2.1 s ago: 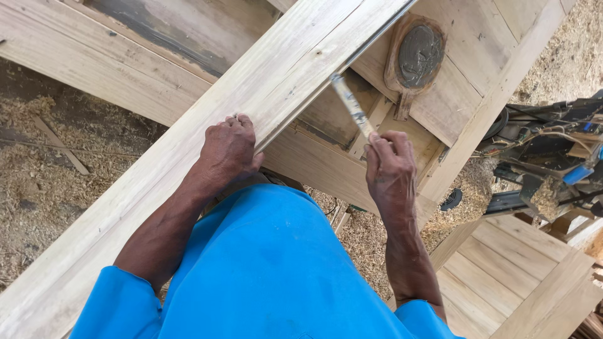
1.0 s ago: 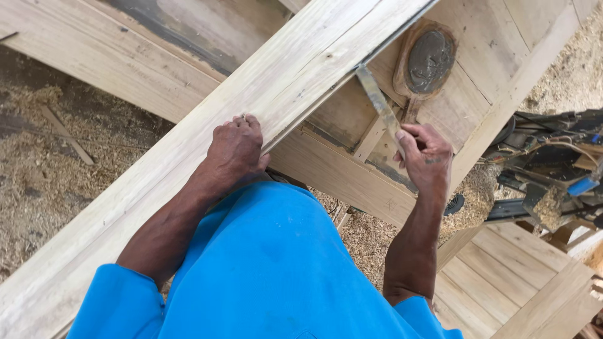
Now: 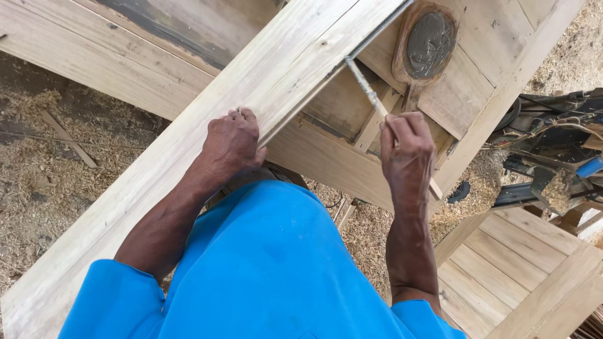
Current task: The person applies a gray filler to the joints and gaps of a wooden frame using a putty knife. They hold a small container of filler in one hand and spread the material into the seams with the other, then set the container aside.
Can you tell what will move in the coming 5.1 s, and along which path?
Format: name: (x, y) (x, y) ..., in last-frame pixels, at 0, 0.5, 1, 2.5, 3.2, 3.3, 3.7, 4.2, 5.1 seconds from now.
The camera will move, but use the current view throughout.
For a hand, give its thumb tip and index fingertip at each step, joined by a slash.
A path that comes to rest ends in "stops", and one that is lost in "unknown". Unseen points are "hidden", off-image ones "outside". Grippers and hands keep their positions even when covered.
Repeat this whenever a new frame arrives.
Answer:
long pale wooden plank: (207, 122) (203, 126) (201, 124) (191, 127) (296, 141) (298, 139) (292, 149) (268, 151) (257, 157)
thin wooden spreading stick: (388, 122) (360, 145) (372, 94) (382, 129) (435, 93) (434, 89) (433, 115) (424, 102) (401, 125)
left hand: (261, 152)/(241, 110) (263, 151)/(243, 109) (262, 151)/(243, 108) (152, 199)/(135, 186) (294, 192)/(285, 178) (297, 191)/(286, 176) (293, 191)/(280, 174) (284, 193)/(270, 171) (285, 193)/(269, 171)
right hand: (385, 124)/(390, 122) (355, 153)/(361, 152) (379, 100)/(378, 98) (381, 142)/(375, 141) (430, 96)/(442, 84) (432, 98)/(444, 83) (440, 102)/(435, 95) (433, 107)/(421, 105) (398, 131)/(403, 117)

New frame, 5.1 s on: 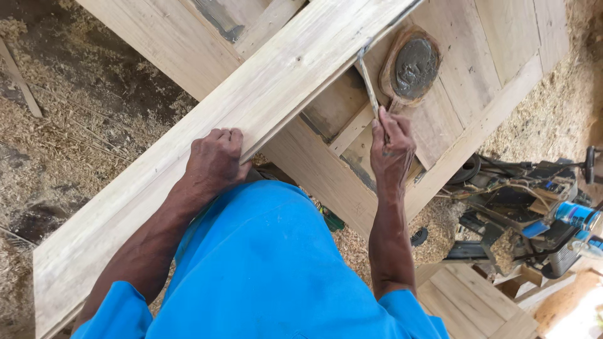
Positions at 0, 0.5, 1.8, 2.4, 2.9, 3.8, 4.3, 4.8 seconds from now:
long pale wooden plank: (226, 118) (227, 116) (231, 112) (232, 109) (229, 107) stops
thin wooden spreading stick: (379, 118) (399, 96) (429, 57) (443, 63) (386, 112) (495, 23) (422, 81) (416, 82)
right hand: (376, 123)/(383, 109) (399, 103)/(403, 95) (435, 67)/(435, 60) (441, 63)/(442, 61) (379, 115)/(384, 103) (493, 23)/(490, 27) (423, 78)/(424, 67) (419, 72)/(418, 72)

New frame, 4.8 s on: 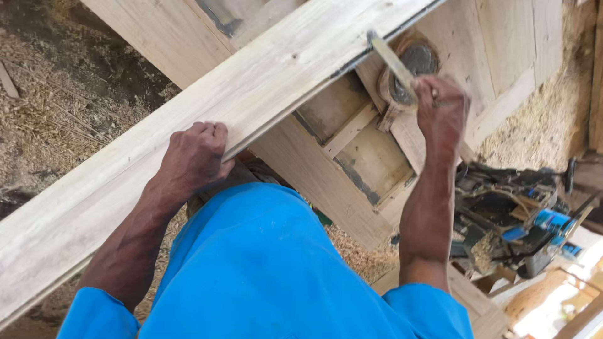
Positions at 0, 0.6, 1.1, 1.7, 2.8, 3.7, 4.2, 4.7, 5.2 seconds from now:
long pale wooden plank: (224, 104) (223, 105) (214, 101) (210, 104) (209, 102) (253, 93) (238, 108) (246, 103) (267, 106)
thin wooden spreading stick: (415, 90) (436, 86) (387, 117) (343, 117) (413, 69) (398, 125) (404, 116) (412, 121) (403, 130)
left hand: (229, 164)/(217, 134) (228, 161)/(214, 136) (229, 161)/(215, 133) (229, 160)/(214, 126) (229, 160)/(217, 127) (227, 152)/(208, 130) (203, 194)/(174, 180) (201, 189)/(181, 169) (229, 196)/(231, 146)
right hand: (417, 81)/(417, 81) (433, 82)/(435, 81) (383, 120)/(388, 115) (343, 120)/(347, 117) (409, 67)/(414, 66) (398, 134)/(401, 126) (396, 123)/(405, 117) (411, 124)/(411, 118) (410, 134)/(404, 125)

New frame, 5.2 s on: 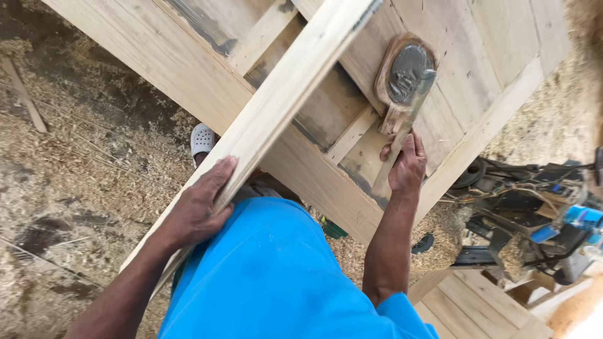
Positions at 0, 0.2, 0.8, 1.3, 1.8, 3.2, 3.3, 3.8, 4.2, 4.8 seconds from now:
long pale wooden plank: (264, 115) (253, 119) (233, 122) (222, 123) (220, 123) (212, 121) (211, 120) (209, 121) stops
thin wooden spreading stick: (403, 132) (382, 117) (369, 109) (373, 132) (408, 84) (423, 86) (424, 88) (385, 112) (330, 150) (348, 115)
left hand: (230, 204)/(231, 155) (226, 202)/(230, 153) (218, 201)/(221, 151) (216, 200)/(220, 149) (214, 199)/(219, 147) (207, 196)/(215, 143) (207, 196)/(215, 144) (205, 195)/(212, 143) (205, 194)/(212, 143) (204, 198)/(208, 147)
right hand: (411, 136)/(404, 127) (391, 120)/(386, 110) (373, 116)/(371, 109) (368, 138)/(374, 126) (403, 81)/(408, 79) (421, 86)/(422, 80) (418, 82)/(419, 77) (383, 113)/(388, 106) (323, 157)/(323, 143) (352, 116)/(356, 108)

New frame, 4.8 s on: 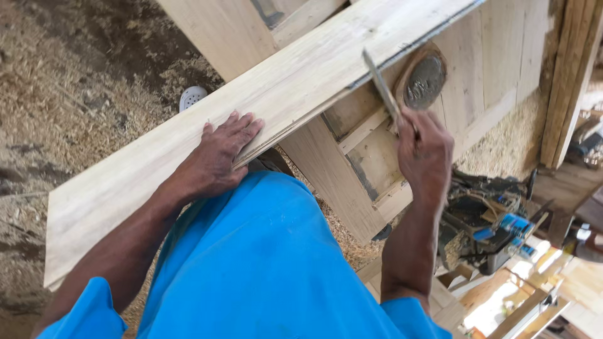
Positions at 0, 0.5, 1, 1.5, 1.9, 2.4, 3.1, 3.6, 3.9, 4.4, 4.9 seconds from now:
long pale wooden plank: (259, 99) (261, 102) (260, 100) (259, 98) (261, 95) (259, 98) (339, 55) (346, 69) (327, 74) (300, 95) (294, 100)
thin wooden spreading stick: (398, 118) (385, 119) (416, 129) (369, 166) (376, 142) (390, 135) (434, 137) (431, 118) (426, 109) (421, 130) (426, 139)
left hand: (246, 174)/(258, 124) (246, 171)/(260, 123) (244, 172)/(259, 123) (244, 170)/(259, 122) (243, 170)/(260, 121) (245, 172)/(261, 123) (286, 108)/(309, 71) (288, 137)/(291, 110) (284, 137)/(280, 108) (240, 186)/(219, 160) (212, 203)/(204, 174)
right hand: (403, 120)/(406, 113) (388, 114)/(385, 114) (417, 128)/(421, 125) (361, 169)/(366, 156) (364, 142)/(367, 135) (387, 134)/(390, 129) (432, 149)/(436, 140) (432, 120)/(437, 116) (419, 116)/(425, 108) (428, 130)/(422, 123) (429, 144)/(424, 135)

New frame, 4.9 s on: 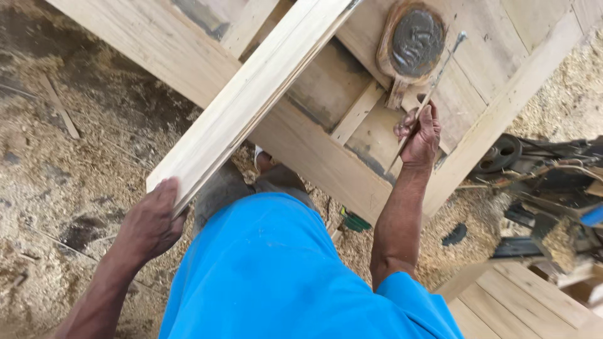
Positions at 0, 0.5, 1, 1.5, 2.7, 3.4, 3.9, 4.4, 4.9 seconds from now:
long pale wooden plank: (254, 94) (241, 92) (253, 87) (235, 92) (226, 101) (229, 100) (232, 90) (233, 89) (230, 85)
thin wooden spreading stick: (424, 104) (366, 86) (369, 74) (380, 78) (368, 81) (391, 68) (423, 40) (442, 40) (386, 81)
left hand: (186, 207)/(175, 180) (171, 204)/(166, 168) (175, 202)/(170, 172) (173, 206)/(164, 171) (174, 210)/(163, 174) (176, 210)/(164, 173) (173, 208)/(165, 178) (173, 210)/(163, 175) (173, 206)/(161, 170)
right hand: (429, 108)/(421, 99) (370, 88)/(363, 83) (368, 75)/(368, 67) (383, 86)/(386, 78) (356, 80)/(362, 71) (379, 69)/(387, 65) (412, 40)/(416, 35) (431, 34)/(434, 27) (378, 78)/(384, 75)

